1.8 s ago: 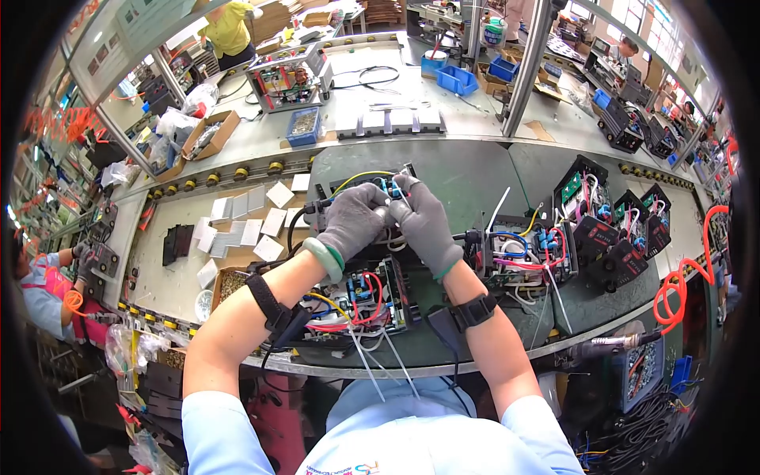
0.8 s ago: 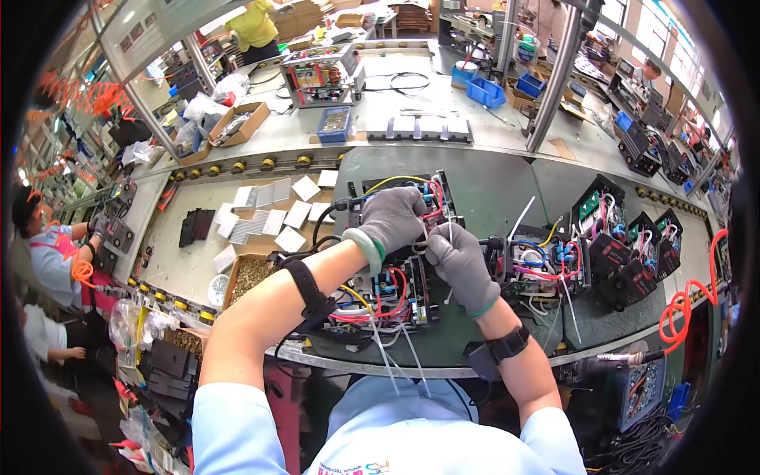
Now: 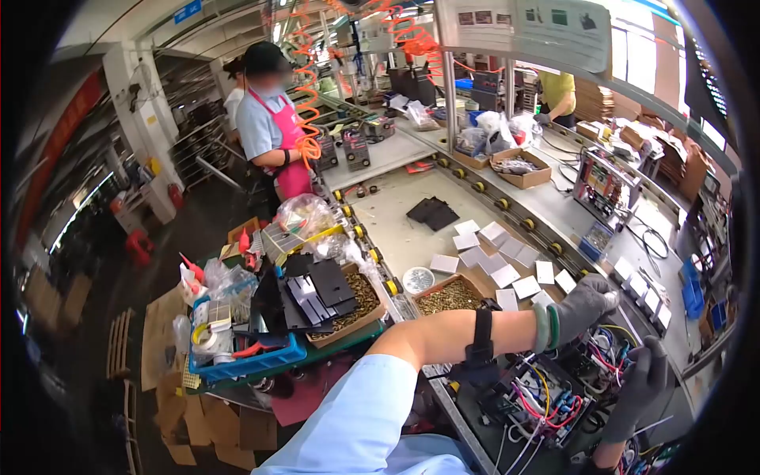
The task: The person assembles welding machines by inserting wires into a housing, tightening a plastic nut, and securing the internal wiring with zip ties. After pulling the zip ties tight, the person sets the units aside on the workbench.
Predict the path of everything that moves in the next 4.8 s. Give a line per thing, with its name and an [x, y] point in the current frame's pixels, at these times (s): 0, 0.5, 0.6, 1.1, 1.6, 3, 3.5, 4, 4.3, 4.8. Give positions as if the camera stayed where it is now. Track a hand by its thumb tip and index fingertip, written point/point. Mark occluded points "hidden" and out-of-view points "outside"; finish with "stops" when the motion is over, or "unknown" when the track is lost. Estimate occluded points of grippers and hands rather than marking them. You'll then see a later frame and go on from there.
open black welding machine with wiring: [540, 401] [540, 401] [540, 401] [540, 401] [540, 401] [540, 401] [540, 401] [540, 401] [536, 399] [510, 423]
white zip tie: hidden [628, 303] [628, 303] [620, 302] [618, 309] [613, 313] [617, 307] stops
left hand: [620, 293]/[615, 308] [596, 299]/[599, 287] [593, 289]/[592, 287] [606, 304]/[596, 324] [605, 314]/[607, 310] [598, 320]/[600, 315] [601, 311]/[602, 312] [532, 304]/[533, 310] [505, 327]/[513, 335] [524, 352]/[528, 349]
right hand: [643, 352]/[645, 341] [610, 355]/[611, 343] [598, 365]/[600, 354] [591, 343]/[593, 334] [611, 323]/[610, 318] [620, 313]/[616, 311] [605, 326]/[610, 318] [596, 431]/[591, 419] [580, 422]/[577, 407] [578, 412]/[582, 401]

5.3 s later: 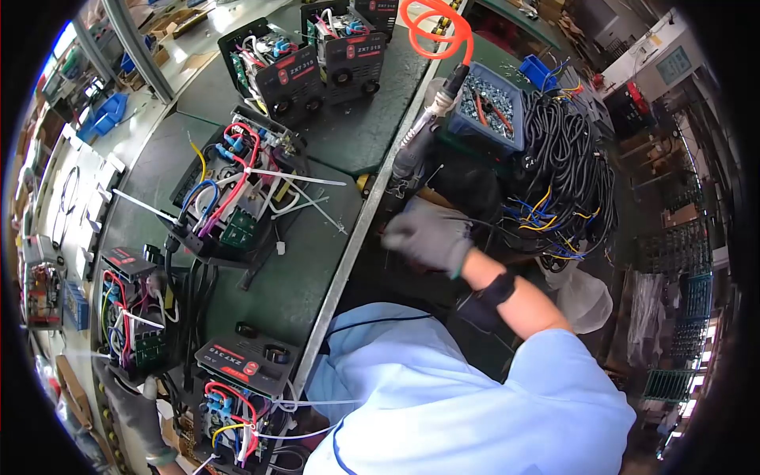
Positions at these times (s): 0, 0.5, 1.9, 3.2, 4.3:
left hand: [140, 380]/[96, 360] [134, 364]/[90, 342] [173, 323]/[168, 324] [178, 322]/[178, 330] [165, 336]/[176, 337]
right hand: [389, 240]/[389, 236] [441, 194]/[437, 190] [444, 214]/[446, 212] [441, 222]/[446, 223] [163, 328]/[167, 320]

